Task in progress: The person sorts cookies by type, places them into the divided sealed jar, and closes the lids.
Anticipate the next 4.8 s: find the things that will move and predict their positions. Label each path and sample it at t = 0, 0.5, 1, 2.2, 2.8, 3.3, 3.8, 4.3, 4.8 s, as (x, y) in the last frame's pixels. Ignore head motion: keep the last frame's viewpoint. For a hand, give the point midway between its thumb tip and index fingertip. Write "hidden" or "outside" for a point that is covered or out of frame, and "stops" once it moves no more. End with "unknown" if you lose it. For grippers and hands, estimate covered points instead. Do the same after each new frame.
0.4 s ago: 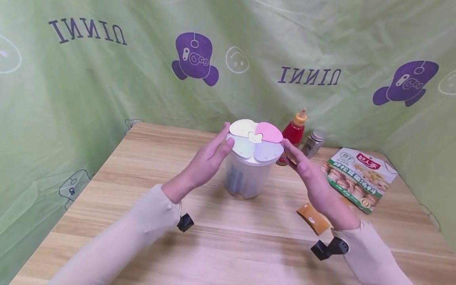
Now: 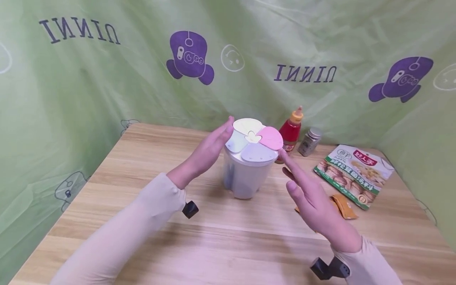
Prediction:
left hand: (232, 122) (235, 122) (236, 123) (245, 156) (247, 151) (248, 145) stops
right hand: (285, 166) (285, 170) (287, 161) (273, 162) (275, 152) (274, 139) (274, 135) (289, 141) (302, 190)

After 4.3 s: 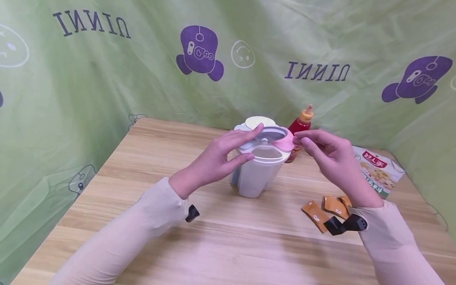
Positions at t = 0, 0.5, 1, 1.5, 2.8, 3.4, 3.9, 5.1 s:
orange cookie packet: (317, 216) (317, 216) (316, 216) (315, 215) (309, 218) (305, 206) (309, 162) (266, 151)
right hand: (299, 140) (310, 190) (311, 211) (312, 210) (307, 215) (308, 201) (317, 159) (278, 153)

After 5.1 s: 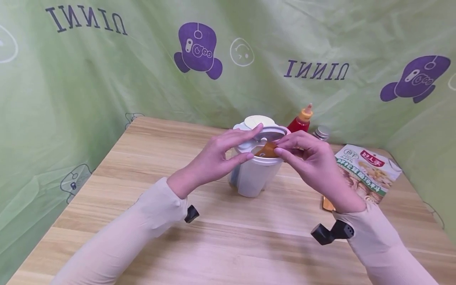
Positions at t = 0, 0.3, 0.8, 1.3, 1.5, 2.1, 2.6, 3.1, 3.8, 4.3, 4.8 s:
right hand: (278, 153) (275, 156) (275, 159) (274, 160) (281, 156) (332, 168) (349, 195) (349, 205) (345, 206) (350, 203) (353, 204)

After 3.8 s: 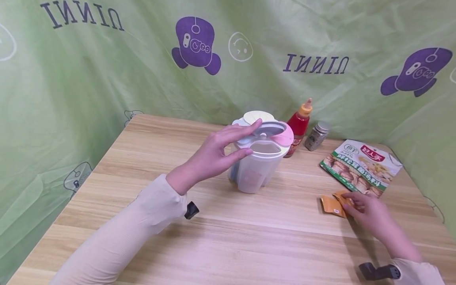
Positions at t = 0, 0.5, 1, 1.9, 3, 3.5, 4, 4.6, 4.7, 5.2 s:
orange cookie packet: (346, 201) (347, 200) (349, 198) (342, 183) (303, 130) (278, 133) (269, 144) (265, 153) hidden hidden
right hand: (345, 202) (350, 199) (353, 200) (348, 183) (314, 129) (287, 133) (278, 146) (274, 156) (273, 156) (277, 153)

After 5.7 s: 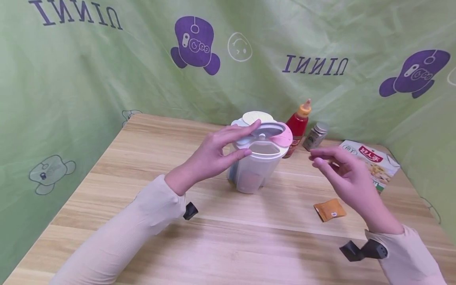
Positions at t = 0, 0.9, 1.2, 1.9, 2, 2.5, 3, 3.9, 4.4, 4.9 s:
orange cookie packet: (330, 210) (332, 209) (332, 209) (331, 199) (329, 196) (323, 170) (314, 147) (268, 147) (264, 154) hidden
right hand: (314, 159) (337, 207) (336, 207) (334, 195) (334, 190) (331, 169) (325, 142) (279, 146) (271, 155) (278, 150)

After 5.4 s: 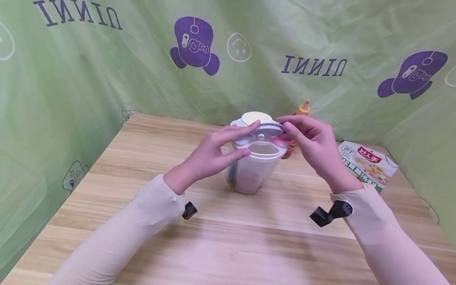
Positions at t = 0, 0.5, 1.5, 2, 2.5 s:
left hand: (254, 138) (259, 132) (255, 148) stops
right hand: (282, 124) (279, 130) (279, 154) stops

